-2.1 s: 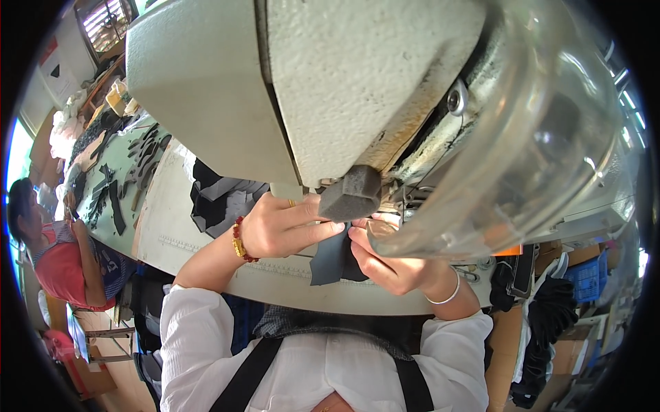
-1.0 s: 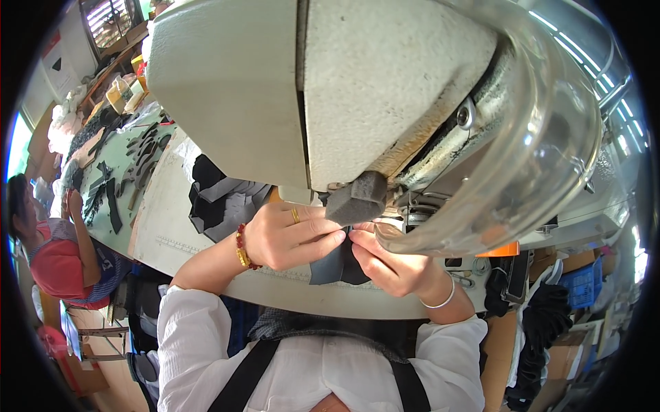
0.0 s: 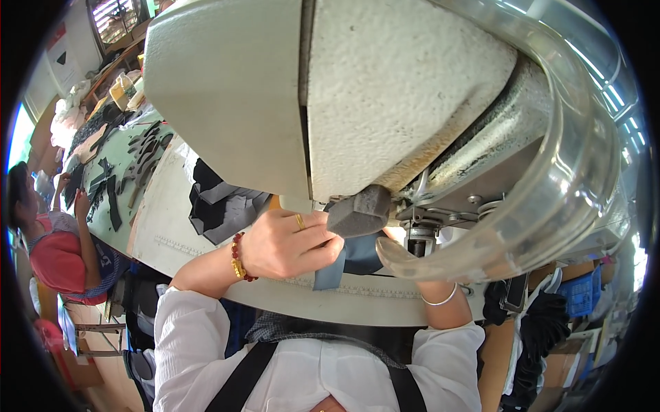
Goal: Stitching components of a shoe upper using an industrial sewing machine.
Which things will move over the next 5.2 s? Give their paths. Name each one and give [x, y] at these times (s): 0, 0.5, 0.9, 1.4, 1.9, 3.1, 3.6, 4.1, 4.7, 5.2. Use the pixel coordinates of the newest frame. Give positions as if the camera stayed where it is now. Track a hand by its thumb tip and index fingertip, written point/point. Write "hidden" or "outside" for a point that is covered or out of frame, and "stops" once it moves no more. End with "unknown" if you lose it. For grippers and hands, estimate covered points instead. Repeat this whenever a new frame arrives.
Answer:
black and gray shoe upper: [353, 256] [349, 247] [339, 245] [335, 244] [343, 248] [358, 248] [359, 243] hidden hidden hidden
left hand: [327, 241]/[332, 244] [317, 234]/[326, 228] [313, 231]/[324, 222] [308, 233]/[327, 225] [324, 236]/[330, 232] [322, 247]/[328, 250] [326, 237]/[331, 235] [316, 227]/[317, 220] [306, 204]/[308, 207] [310, 200]/[317, 201]
right hand: [383, 232]/[379, 221] [389, 228]/[384, 217] [391, 226]/[385, 215] [361, 245]/[349, 243] [363, 252]/[362, 250] [398, 220]/[398, 207] [394, 217]/[401, 194] [391, 212]/[404, 180] [384, 218]/[400, 187] [386, 208]/[409, 176]

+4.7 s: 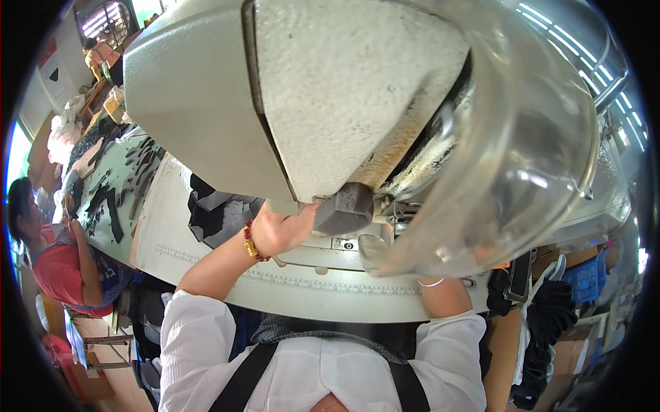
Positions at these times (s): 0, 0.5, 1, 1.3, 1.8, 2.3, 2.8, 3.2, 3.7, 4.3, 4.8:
black and gray shoe upper: hidden hidden [419, 297] [473, 358] [468, 406] hidden hidden hidden hidden hidden hidden
black and gray shoe upper: hidden hidden hidden hidden hidden [172, 335] [181, 315] [159, 324] [358, 278] [368, 284] [363, 281]
left hand: [302, 205]/[305, 208] [305, 201]/[312, 202] [307, 273]/[309, 274] [292, 286]/[297, 287] [262, 260]/[271, 262] [127, 304]/[118, 296] [138, 301]/[129, 300] [137, 313]/[129, 312] [278, 273]/[249, 218] [339, 240]/[339, 234] [320, 214]/[327, 222]
right hand: [380, 215]/[393, 182] [382, 205]/[402, 171] [439, 298]/[459, 293] [515, 355]/[529, 339] [502, 402]/[506, 399] [391, 341]/[381, 330] [306, 352]/[292, 344] [300, 354]/[279, 319] [382, 314]/[390, 277] [389, 292]/[403, 282] [368, 242]/[346, 228]

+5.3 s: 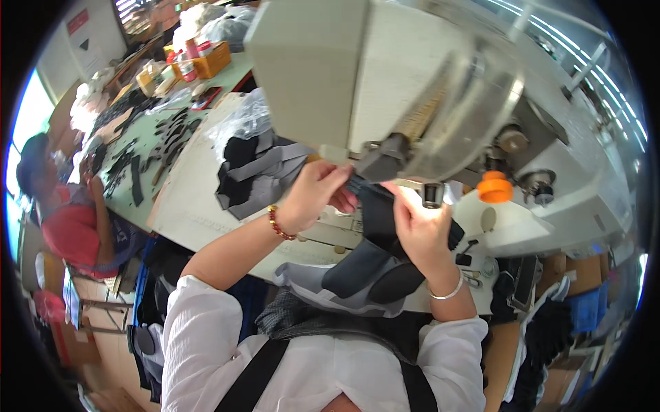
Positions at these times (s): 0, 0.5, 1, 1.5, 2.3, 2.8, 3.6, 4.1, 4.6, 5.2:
black and gray shoe upper: [371, 257] [372, 259] [371, 254] [357, 256] [385, 231] [379, 250] [371, 282] [372, 284] stops
gray fabric piece with black backing: hidden hidden [249, 147] [234, 179] [354, 245] [355, 253] [357, 245] stops
left hand: [346, 167]/[350, 186] [237, 163]/[239, 153] [245, 156]/[247, 138] [231, 165]/[241, 151] [346, 249]/[372, 234] [347, 217]/[365, 202] [348, 211]/[344, 214] [338, 212]/[348, 208] [347, 217]/[350, 206] [341, 210]/[357, 205]
right hand: [402, 195]/[387, 183] [404, 194]/[389, 182] [402, 192]/[387, 178] [371, 234]/[370, 202] [369, 239]/[379, 245] [393, 311]/[389, 298] [397, 235]/[393, 219] [398, 223]/[384, 213] [396, 225]/[383, 213] [397, 229]/[397, 228]

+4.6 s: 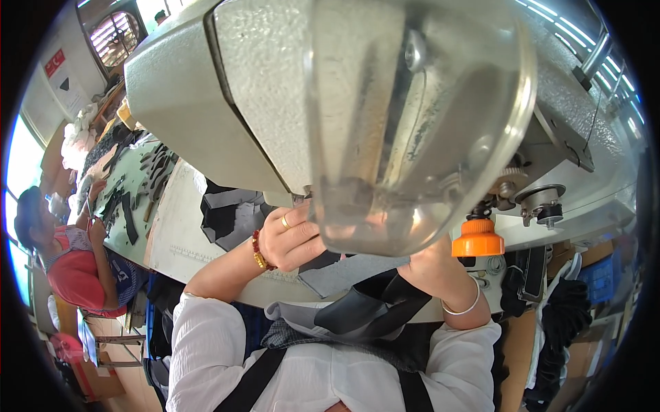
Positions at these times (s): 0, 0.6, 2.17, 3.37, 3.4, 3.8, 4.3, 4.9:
black and gray shoe upper: [369, 304] [367, 308] [363, 302] [366, 301] [366, 299] [363, 297] [364, 297] [333, 297]
gray fabric piece with black backing: [345, 271] [346, 269] [340, 265] [345, 263] [345, 262] [341, 259] [345, 259] [357, 255]
right hand: [382, 245]/[364, 236] [385, 247]/[383, 248] [383, 257]/[388, 247] [385, 252]/[384, 241] [387, 249]/[387, 239] [380, 238]/[386, 237] [380, 239]/[383, 238] [340, 290]/[351, 279]

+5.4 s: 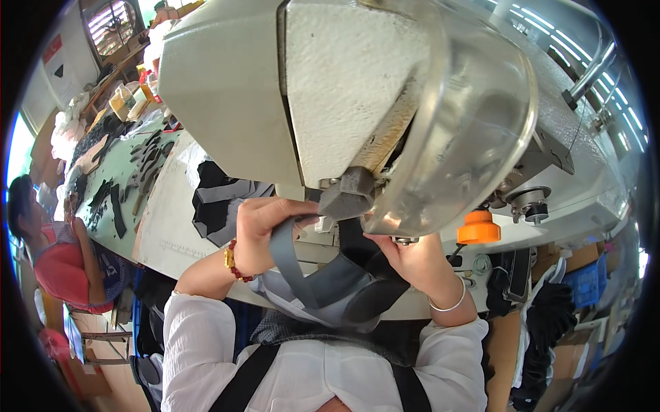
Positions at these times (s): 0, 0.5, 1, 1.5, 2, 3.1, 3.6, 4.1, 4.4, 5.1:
black and gray shoe upper: [349, 278] [352, 283] [351, 278] [349, 274] [343, 278] [397, 238] [397, 228] [388, 240] [384, 239] [382, 243]
gray fabric piece with black backing: [287, 252] [317, 283] [318, 265] [321, 259] [312, 266] [335, 205] [313, 212] [308, 197] [307, 221] [300, 208]
left hand: [309, 225]/[316, 200] [328, 250]/[333, 241] [324, 235]/[332, 223] [315, 230]/[327, 221] [315, 237]/[333, 224] [324, 246]/[348, 253] [336, 221]/[356, 216] [308, 210]/[308, 197] [306, 214]/[321, 205] [309, 209]/[304, 172]
right hand: [371, 235]/[376, 228] [374, 239]/[380, 239] [377, 225]/[378, 226] [376, 215]/[381, 209] [363, 234]/[355, 213] [344, 271]/[342, 263] [367, 254]/[367, 248] [346, 255]/[349, 249] [336, 261]/[338, 254] [341, 255]/[348, 259]

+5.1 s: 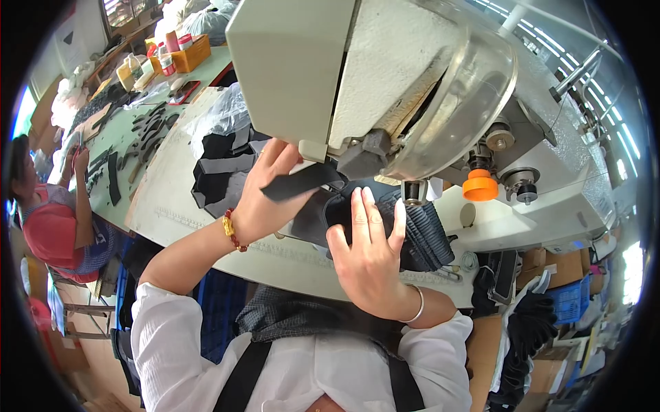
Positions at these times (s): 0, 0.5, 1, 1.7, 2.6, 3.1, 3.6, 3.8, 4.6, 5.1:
black and gray shoe upper: [382, 221] [386, 233] [388, 239] [406, 242] [342, 216] [340, 219] [347, 212] [341, 230] [409, 205] [402, 197]
gray fabric piece with black backing: [306, 181] [336, 205] [305, 231] [317, 239] [297, 201] [307, 219] [320, 221] [325, 219] [318, 191] [325, 191]
left hand: [314, 183]/[315, 146] [320, 197]/[315, 168] [307, 195]/[323, 190] [315, 218]/[333, 203] [318, 190]/[330, 173] [296, 198]/[322, 185] [311, 195]/[327, 186] [315, 206]/[324, 201] [364, 235]/[380, 223] [343, 212]/[354, 208]
right hand: [340, 231]/[348, 235] [330, 238]/[337, 242] [329, 239]/[336, 238] [336, 238]/[337, 229] [341, 230]/[348, 237] [338, 230]/[346, 237] [351, 223]/[351, 213] [357, 221]/[348, 188] [355, 236]/[358, 228] [367, 224]/[373, 197]

